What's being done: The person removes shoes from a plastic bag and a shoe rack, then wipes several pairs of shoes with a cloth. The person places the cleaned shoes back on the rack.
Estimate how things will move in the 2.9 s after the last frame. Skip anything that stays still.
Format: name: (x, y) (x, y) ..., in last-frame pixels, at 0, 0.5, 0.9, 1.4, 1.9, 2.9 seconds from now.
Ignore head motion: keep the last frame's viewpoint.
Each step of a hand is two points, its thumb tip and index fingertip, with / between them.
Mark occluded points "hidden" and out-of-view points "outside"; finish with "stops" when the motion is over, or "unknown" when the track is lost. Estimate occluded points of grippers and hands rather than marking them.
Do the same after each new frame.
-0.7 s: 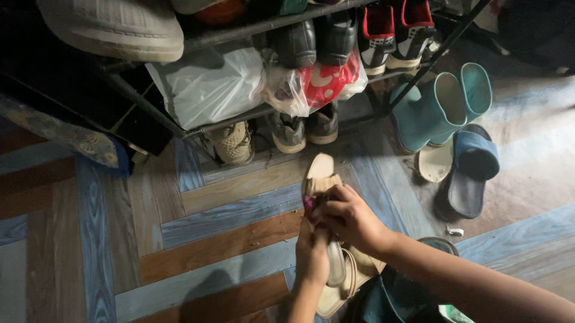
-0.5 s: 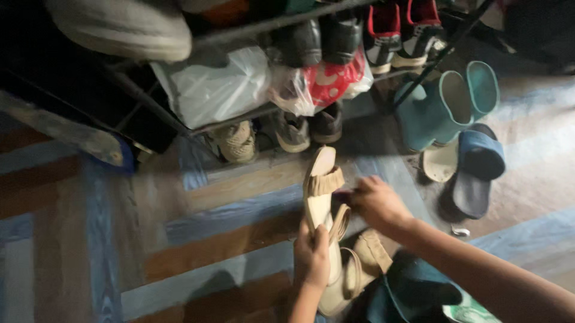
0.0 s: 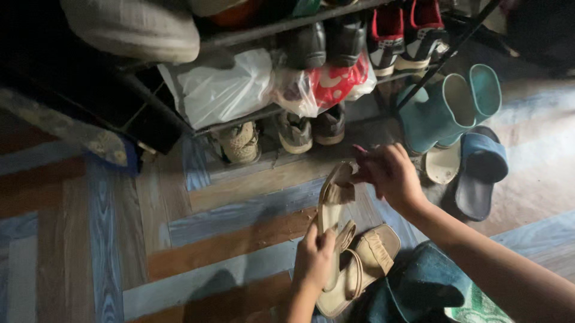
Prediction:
beige strappy sandal: (332, 221) (284, 213) (238, 230) stops
beige strappy sandal: (359, 269) (359, 269) (359, 269) (346, 234) (318, 192) (314, 202)
dark red cloth: (367, 164) (404, 180) (388, 195) (389, 184) (319, 194) (348, 179)
left hand: (334, 227)/(328, 222) (277, 220)/(279, 222) (278, 237)/(260, 230) (349, 278)/(320, 243) (331, 231)/(325, 213) (321, 234)/(320, 222)
right hand: (361, 166)/(359, 157) (400, 154)/(401, 150) (385, 195)/(386, 170) (397, 176)/(399, 156) (320, 209)/(315, 201) (351, 186)/(346, 164)

